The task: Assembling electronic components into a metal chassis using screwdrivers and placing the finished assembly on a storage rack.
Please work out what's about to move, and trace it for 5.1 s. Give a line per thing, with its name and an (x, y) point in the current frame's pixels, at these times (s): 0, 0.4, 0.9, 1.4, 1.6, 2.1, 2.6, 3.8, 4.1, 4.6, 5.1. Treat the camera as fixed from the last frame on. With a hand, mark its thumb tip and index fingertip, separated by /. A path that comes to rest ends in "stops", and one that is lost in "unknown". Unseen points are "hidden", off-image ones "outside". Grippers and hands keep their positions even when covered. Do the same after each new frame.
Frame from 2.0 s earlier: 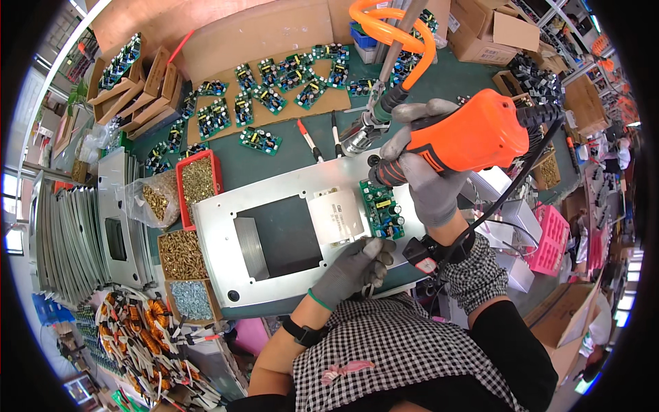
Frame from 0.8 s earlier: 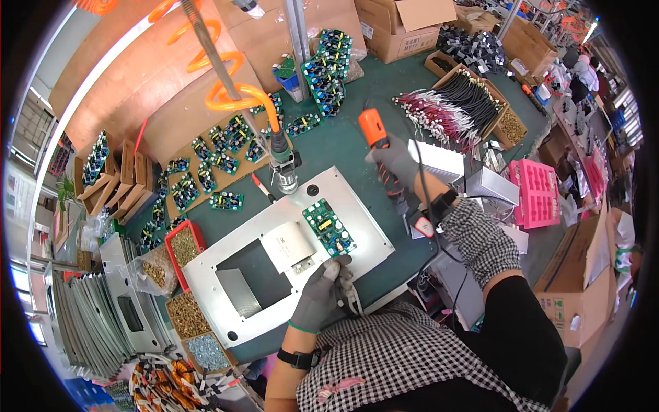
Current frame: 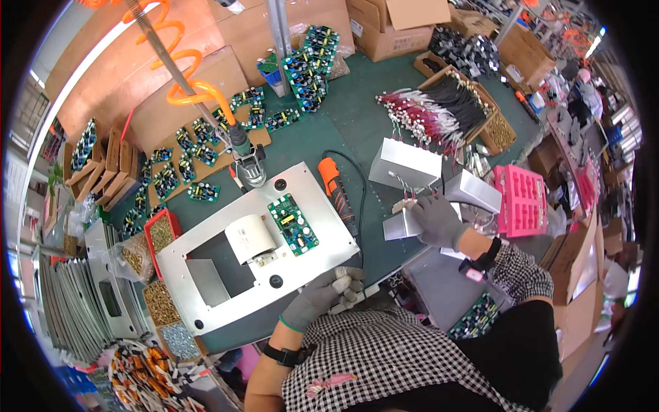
silver pneumatic screwdriver: (247, 162) (247, 162) (247, 162) (247, 162) (247, 162) (247, 162) (247, 162) hidden hidden (261, 153) (234, 97)
metal chassis plate with capacitor and circuit board: (247, 257) (247, 257) (247, 257) (238, 255) (238, 256) (233, 262) stops
heatsink with white power modules and cable: (407, 220) (379, 342) (248, 401) (229, 364) (232, 355) (233, 340) (228, 321) (222, 269) (231, 276) stops
left hand: (348, 279)/(360, 278) (368, 282)/(380, 260) (252, 392)/(255, 355) (253, 351)/(254, 320) (257, 343)/(258, 314) (259, 333)/(260, 309) (260, 319)/(257, 298) (257, 285)/(265, 278) (259, 289)/(268, 285) (175, 344)/(193, 344) (141, 280)/(141, 281)
right hand: (424, 235)/(409, 207) (443, 283)/(442, 278) (300, 347)/(277, 352) (301, 287)/(286, 281) (314, 284)/(308, 279) (301, 286)/(298, 280) (225, 275)/(222, 267) (241, 280)/(240, 278) (178, 232)/(183, 221) (264, 173)/(257, 148) (241, 106)/(241, 68)

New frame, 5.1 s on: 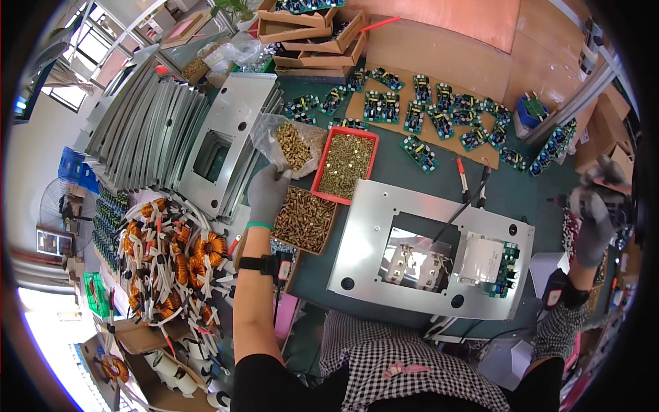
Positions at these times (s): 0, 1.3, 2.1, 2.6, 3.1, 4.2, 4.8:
silver pneumatic screwdriver: (608, 204) (575, 294) (563, 331) (542, 361) (530, 335) (549, 295) (563, 252)
heatsink with white power modules and cable: (417, 263) (417, 263) (417, 263) (417, 263) (417, 263) (410, 245) (406, 244)
brass screw: hidden hidden hidden (435, 304) (431, 302) (470, 297) (492, 249)
left hand: (288, 175)/(282, 174) (350, 211)/(348, 202) (349, 238)/(354, 222) (429, 307)/(431, 280) (428, 304)/(431, 290) (392, 287)/(386, 277) (398, 284)/(399, 285)
right hand: (595, 199)/(603, 170) (545, 301)/(577, 251) (539, 326)/(564, 276) (533, 349)/(559, 309) (511, 326)/(530, 280) (549, 288)/(559, 243) (547, 242)/(563, 205)

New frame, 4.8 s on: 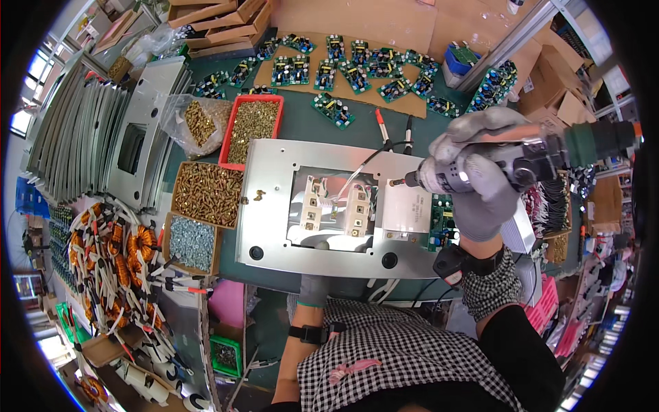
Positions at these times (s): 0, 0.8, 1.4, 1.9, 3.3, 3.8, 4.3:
silver pneumatic screwdriver: (499, 165) (470, 141) (461, 141) (465, 143) (447, 149) (439, 145) (444, 141)
brass screw: (393, 182) (389, 160) (383, 161) (390, 160) (384, 163) hidden hidden
right hand: (476, 164)/(490, 113) (429, 138)/(449, 107) (419, 138)/(437, 108) (423, 140)/(438, 113) (403, 152)/(419, 122) (395, 149)/(405, 121) (401, 143)/(413, 117)

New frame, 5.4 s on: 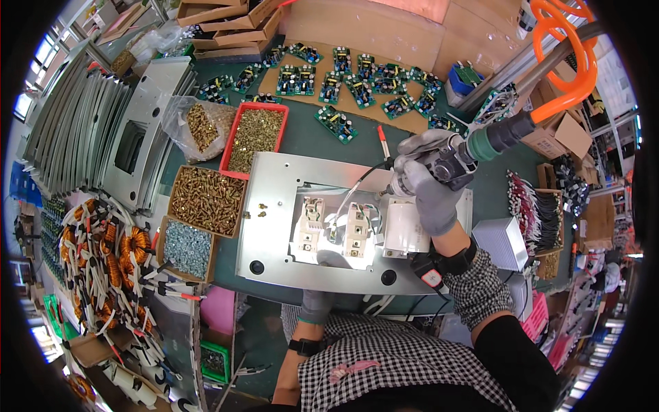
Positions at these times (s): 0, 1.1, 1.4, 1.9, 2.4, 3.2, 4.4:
silver pneumatic screwdriver: (449, 164) (444, 163) (444, 162) (490, 193) (447, 296) (410, 310) (387, 294)
brass screw: (247, 214) (247, 214) (247, 214) (247, 214) (269, 235) (309, 271) (276, 286)
left hand: (331, 273)/(328, 269) (338, 273)/(335, 270) (337, 273)/(334, 268) (289, 281)/(289, 276) (265, 218)/(259, 210) (297, 286)/(298, 275) (315, 286)/(315, 271)
right hand: (408, 161)/(422, 143) (408, 162)/(421, 140) (405, 164)/(417, 142) (474, 187)/(490, 139) (432, 308)/(452, 233) (397, 320)/(406, 261) (356, 306)/(359, 256)

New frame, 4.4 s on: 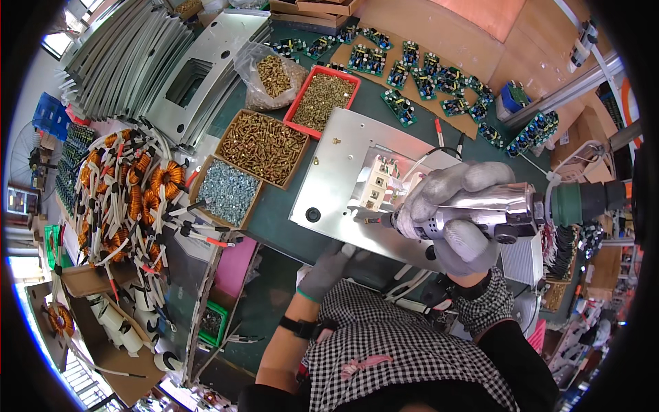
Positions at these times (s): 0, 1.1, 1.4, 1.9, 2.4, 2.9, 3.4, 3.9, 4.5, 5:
silver pneumatic screwdriver: (489, 214) (383, 198) (439, 196) (492, 94) (505, 81) (432, 71) (420, 77) (523, 112) (523, 140) (578, 209)
brass screw: (316, 162) (316, 162) (316, 162) (339, 166) (367, 172) hidden hidden hidden (377, 142) (377, 142)
brass screw: (337, 141) (337, 141) (337, 141) (337, 141) (337, 141) hidden hidden hidden hidden (417, 233)
left hand: (356, 252)/(356, 239) (354, 229)/(349, 217) (308, 236)/(307, 234) (332, 163)/(327, 152) (352, 158)/(359, 169) (335, 146)/(334, 131) (325, 132)/(334, 130) (358, 172)/(369, 173) (381, 204)/(387, 201) (404, 225)/(413, 230)
right hand: (457, 230)/(473, 176) (342, 211)/(350, 184) (381, 211)/(402, 161) (468, 164)/(489, 95) (474, 140)/(494, 80) (392, 103)/(414, 75) (381, 103)/(396, 81) (474, 143)/(494, 119) (473, 150)/(487, 130) (531, 237)/(557, 191)

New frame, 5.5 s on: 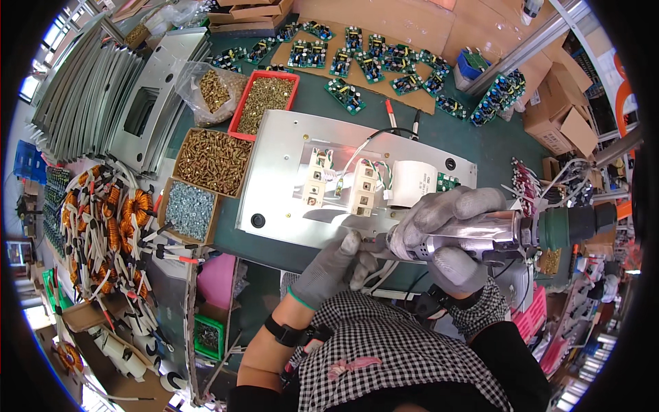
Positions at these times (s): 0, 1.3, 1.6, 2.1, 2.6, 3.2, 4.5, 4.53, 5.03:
silver pneumatic screwdriver: (484, 234) (501, 95) (431, 103) (431, 103) hidden hidden hidden hidden hidden
metal chassis plate with capacitor and circuit board: (356, 185) (361, 187) (361, 186) (251, 288) (135, 376) outside outside outside hidden
heatsink with white power modules and cable: (340, 182) (340, 182) (346, 177) (232, 276) (116, 364) outside hidden hidden hidden
brass screw: (288, 215) (289, 215) (246, 256) (178, 322) (123, 379) hidden hidden hidden hidden
brass screw: (306, 137) (307, 139) (252, 158) (140, 211) (55, 344) hidden hidden hidden hidden
brass screw: (362, 240) hidden hidden (270, 363) hidden hidden hidden hidden hidden
left hand: (356, 241)/(376, 251) (345, 241)/(358, 222) (350, 251)/(359, 225) (212, 362)/(220, 323) outside outside unknown
right hand: (432, 256)/(463, 203) (467, 105)/(473, 94) (453, 153)/(461, 164) (468, 311)/(447, 282) (218, 361)/(226, 359) outside outside outside outside

